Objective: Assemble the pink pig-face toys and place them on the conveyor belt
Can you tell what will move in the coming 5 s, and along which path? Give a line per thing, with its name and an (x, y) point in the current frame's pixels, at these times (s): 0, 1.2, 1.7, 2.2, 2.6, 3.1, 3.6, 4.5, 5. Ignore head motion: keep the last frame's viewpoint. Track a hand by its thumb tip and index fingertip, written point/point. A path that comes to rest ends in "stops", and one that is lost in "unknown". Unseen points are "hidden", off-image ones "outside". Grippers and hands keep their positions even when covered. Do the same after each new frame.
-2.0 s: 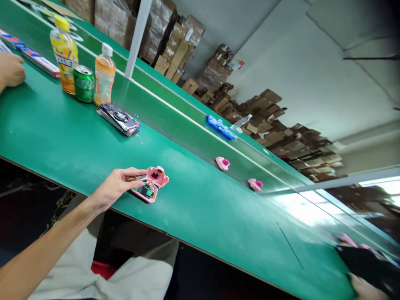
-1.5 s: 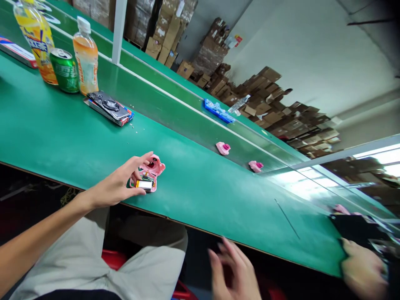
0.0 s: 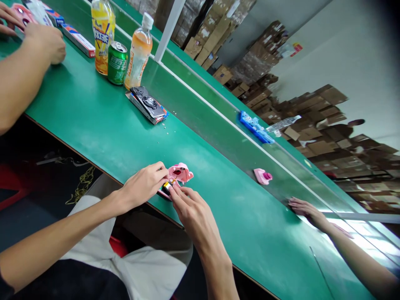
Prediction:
pink pig-face toy camera: (175, 180) (175, 185) (178, 180) (193, 156) (193, 148) (194, 160) (192, 163) (188, 167) (183, 177)
left hand: (167, 177)/(168, 181) (162, 194)/(170, 189) (166, 189)/(175, 178) (182, 140)/(190, 139) (187, 131)/(196, 134) (178, 139)/(182, 134) (183, 146)/(180, 141) (185, 152)/(178, 147) (177, 159)/(177, 160)
right hand: (175, 198)/(165, 185) (207, 173)/(196, 181) (172, 169)/(182, 167) (206, 157)/(195, 144) (209, 143)/(205, 136) (194, 165)/(184, 169) (190, 171)/(186, 165) (180, 179)/(182, 170) (176, 181)/(181, 176)

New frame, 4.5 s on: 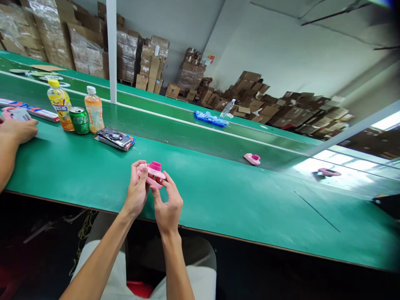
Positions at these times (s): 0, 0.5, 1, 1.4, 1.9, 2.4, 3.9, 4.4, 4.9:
pink pig-face toy camera: (154, 173) (156, 181) (148, 185) (147, 187) (146, 192) (147, 193) hidden (218, 147) (218, 147)
pink pig-face toy camera: hidden hidden hidden hidden hidden hidden (28, 133) (50, 130) (163, 187)
left hand: (145, 164)/(144, 163) (145, 172)/(148, 172) (147, 188)/(152, 180) (145, 188)/(145, 176) (146, 193)/(147, 184) (147, 192)/(152, 186) (77, 149)/(63, 140) (66, 139)/(56, 125) (169, 195)/(160, 173)
right hand: (153, 185)/(155, 178) (152, 188)/(157, 183) (154, 195)/(155, 192) (157, 198)/(158, 197) (156, 202)/(158, 198) (151, 207)/(156, 196) unknown

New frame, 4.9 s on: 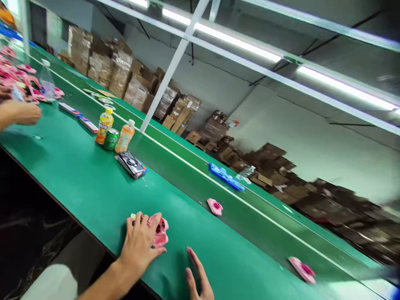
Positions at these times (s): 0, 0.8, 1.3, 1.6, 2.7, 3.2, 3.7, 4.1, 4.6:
pink pig-face toy camera: (157, 232) (171, 262) (161, 266) (155, 263) (152, 249) (156, 244) (160, 247) (158, 245) (156, 243)
left hand: (159, 245)/(159, 214) (163, 242)/(159, 233) (166, 224)/(155, 225) (153, 231)/(151, 225) (151, 217)/(151, 229) (152, 234)/(153, 222) (152, 245)/(162, 238) (151, 251)/(166, 234) (147, 248)/(158, 250)
right hand: (186, 266)/(186, 249) (195, 265)/(189, 255) (161, 229)/(158, 216) (153, 224)/(149, 221) (154, 243)/(146, 233) unknown

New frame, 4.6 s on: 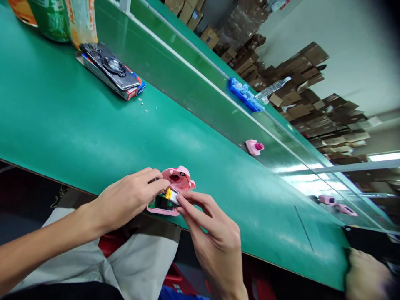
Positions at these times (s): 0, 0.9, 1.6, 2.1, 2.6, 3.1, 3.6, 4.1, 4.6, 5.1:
pink pig-face toy camera: (171, 191) (168, 192) (171, 192) (184, 205) hidden hidden hidden hidden hidden hidden
left hand: (157, 190)/(172, 190) (154, 191)/(165, 197) (153, 209)/(162, 205) (155, 205)/(162, 203) (154, 203)/(164, 199) (137, 148)/(154, 139) (167, 109)/(185, 123) (178, 116)/(188, 128) (167, 128)/(178, 131) (167, 125)/(168, 129)
right hand: (183, 207)/(174, 195) (178, 215)/(165, 204) (175, 219)/(163, 200) (199, 165)/(194, 182) (165, 176)/(186, 173) (201, 136)/(182, 129) (222, 125)/(200, 110) (186, 161)/(184, 146) (173, 162)/(176, 146) (173, 164)/(182, 146)

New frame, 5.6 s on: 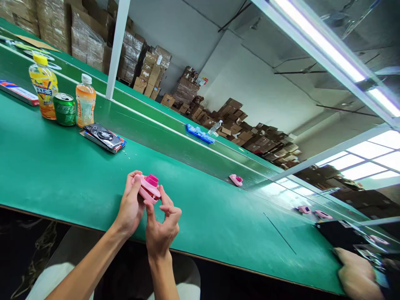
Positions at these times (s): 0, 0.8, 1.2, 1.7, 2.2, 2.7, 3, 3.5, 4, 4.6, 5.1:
pink pig-face toy camera: (149, 188) (175, 135) (183, 141) (197, 152) stops
pink pig-face toy camera: hidden hidden hidden hidden hidden hidden outside outside (86, 172) (141, 211) (155, 204)
left hand: (141, 174)/(139, 175) (84, 190)/(86, 191) (89, 194)/(91, 195) (93, 192)/(99, 189) (101, 194)/(104, 175) (102, 193)/(102, 175) (103, 192)/(104, 174) (64, 148)/(44, 120) (104, 183)/(89, 166) (122, 196)/(126, 187) unknown
right hand: (148, 203)/(157, 197) (177, 153)/(179, 157) (176, 153)/(187, 153) (172, 164)/(180, 161) (167, 166)/(169, 160) (173, 167)/(171, 163) (176, 168)/(178, 164) unknown

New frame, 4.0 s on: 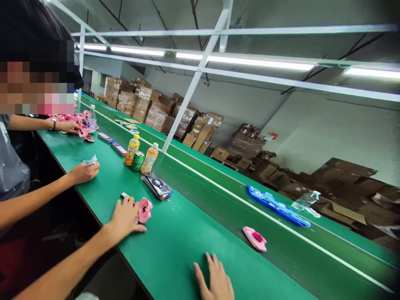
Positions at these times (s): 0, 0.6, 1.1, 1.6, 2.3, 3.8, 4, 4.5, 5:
pink pig-face toy camera: (142, 211) (180, 273) (195, 276) (181, 275) (169, 266) (188, 264) (185, 262) (175, 248) (176, 252)
left hand: (147, 227)/(140, 206) (159, 250)/(165, 241) unknown
right hand: (190, 273)/(193, 259) (210, 294)/(216, 285) (155, 249)/(157, 245) (165, 250)/(161, 236) (166, 246)/(163, 245) outside (176, 298)/(168, 277) (181, 294)/(171, 267) outside/(166, 276)

